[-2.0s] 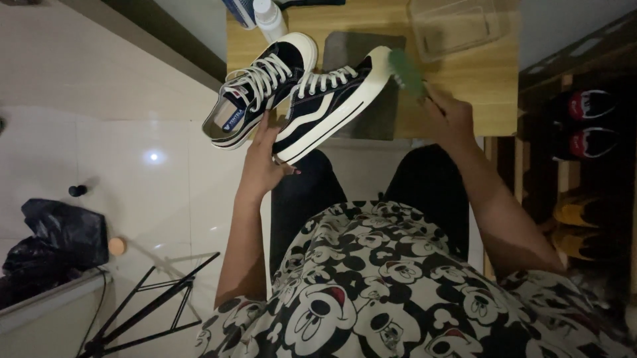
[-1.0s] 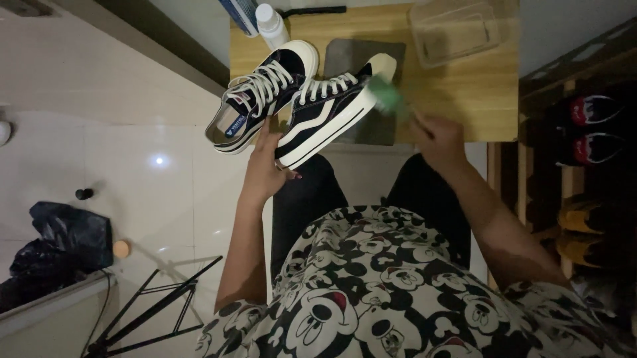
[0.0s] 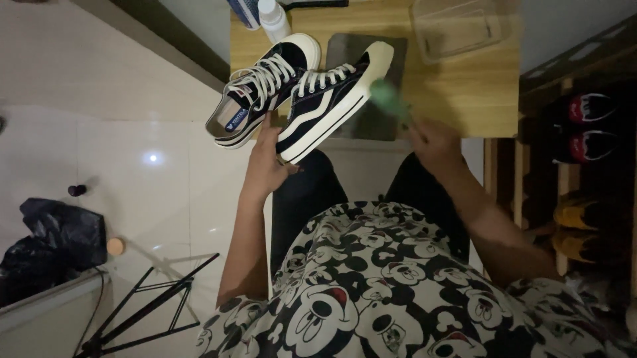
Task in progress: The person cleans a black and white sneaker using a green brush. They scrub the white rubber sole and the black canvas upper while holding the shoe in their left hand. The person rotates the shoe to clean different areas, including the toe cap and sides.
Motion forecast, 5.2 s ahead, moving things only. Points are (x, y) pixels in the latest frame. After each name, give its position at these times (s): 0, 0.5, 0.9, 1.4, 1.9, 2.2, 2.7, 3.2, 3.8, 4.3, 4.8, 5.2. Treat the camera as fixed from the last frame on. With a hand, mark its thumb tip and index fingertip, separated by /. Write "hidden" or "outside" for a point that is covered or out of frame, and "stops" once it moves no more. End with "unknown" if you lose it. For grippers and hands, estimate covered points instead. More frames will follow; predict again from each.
black and white sneaker: (330, 101) (331, 100) (331, 100) (327, 102) (323, 108) (322, 114) (321, 116) (320, 116) (324, 124) (324, 124) (325, 127) (329, 129)
green cleaning brush: (390, 100) (371, 120) (386, 99) (374, 100) (373, 95) (376, 94) (374, 99) (387, 92) (399, 107) (392, 101) stops
left hand: (301, 168)/(286, 129) (302, 165)/(285, 126) (302, 166)/(285, 127) (310, 167)/(284, 118) (305, 163)/(278, 114) (302, 156)/(275, 105) (309, 164)/(271, 109) (304, 162)/(273, 110) (297, 175)/(283, 120) (287, 176)/(285, 126) (283, 177)/(289, 132) (282, 176)/(298, 136)
right hand: (409, 128)/(417, 135) (389, 138)/(394, 140) (404, 128)/(404, 121) (394, 130)/(393, 110) (402, 132)/(392, 114) (404, 122)/(396, 114) (398, 131)/(392, 114) (410, 113)/(402, 99) (423, 125)/(416, 119) (415, 120)/(409, 115) (415, 113)/(408, 109) (417, 115)/(410, 112)

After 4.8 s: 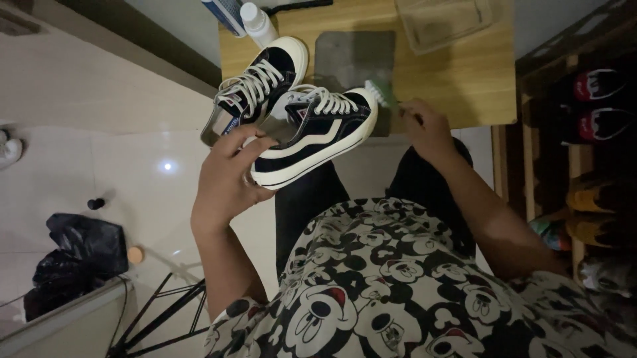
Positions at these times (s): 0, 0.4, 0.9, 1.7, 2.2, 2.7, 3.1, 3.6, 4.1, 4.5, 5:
black and white sneaker: (313, 134) (317, 135) (318, 114) (320, 121) (320, 130) (313, 131) stops
green cleaning brush: (381, 96) (383, 97) (378, 65) (375, 70) (369, 85) (367, 82) (363, 73) (375, 85) (377, 90) (373, 96) (370, 89)
left hand: (276, 186)/(277, 143) (276, 184)/(286, 146) (284, 150)/(308, 154) (315, 182)/(320, 185) (276, 182)/(293, 175) (274, 184)/(283, 174) (272, 182)/(282, 172) (271, 180)/(279, 172) (270, 181)/(279, 172) stops
right hand: (408, 110)/(401, 106) (411, 111)/(404, 108) (399, 87)/(397, 75) (396, 88)/(390, 78) (391, 98)/(386, 91) (386, 99)/(381, 93) (381, 83)/(377, 73) (394, 103)/(392, 105) (397, 107)/(396, 112) (392, 118)/(387, 122) (390, 105)/(384, 100)

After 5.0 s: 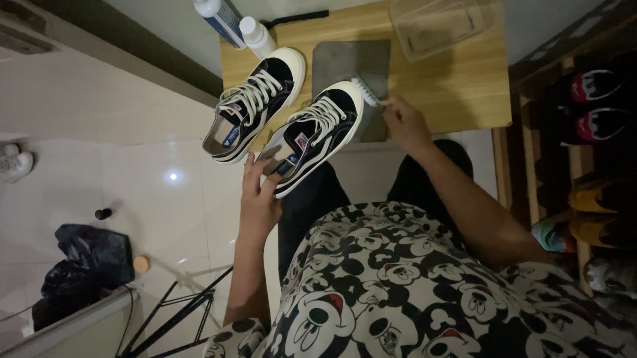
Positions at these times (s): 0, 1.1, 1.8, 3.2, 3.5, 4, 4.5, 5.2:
green cleaning brush: (368, 94) (375, 95) (369, 100) (370, 104) (374, 106) (375, 108) (371, 109) (378, 106)
right hand: (388, 110)/(382, 105) (396, 113)/(392, 112) (385, 126)/(380, 114) (389, 131)/(383, 122) (394, 134)/(388, 125) (394, 134)/(389, 128) (389, 133)/(383, 124) (396, 131)/(390, 128)

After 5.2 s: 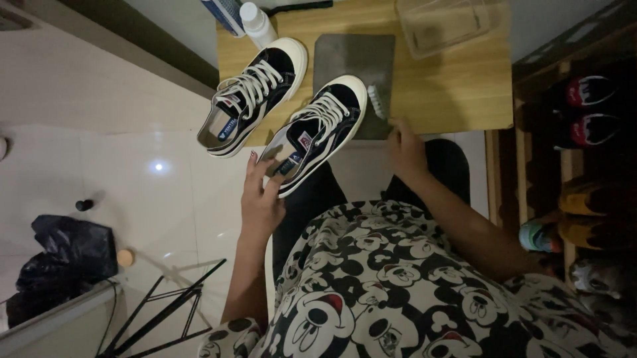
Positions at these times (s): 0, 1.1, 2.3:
green cleaning brush: (378, 104) (369, 93) (370, 87)
right hand: (396, 131)/(390, 127) (389, 115)/(386, 107) (389, 102)/(389, 102)

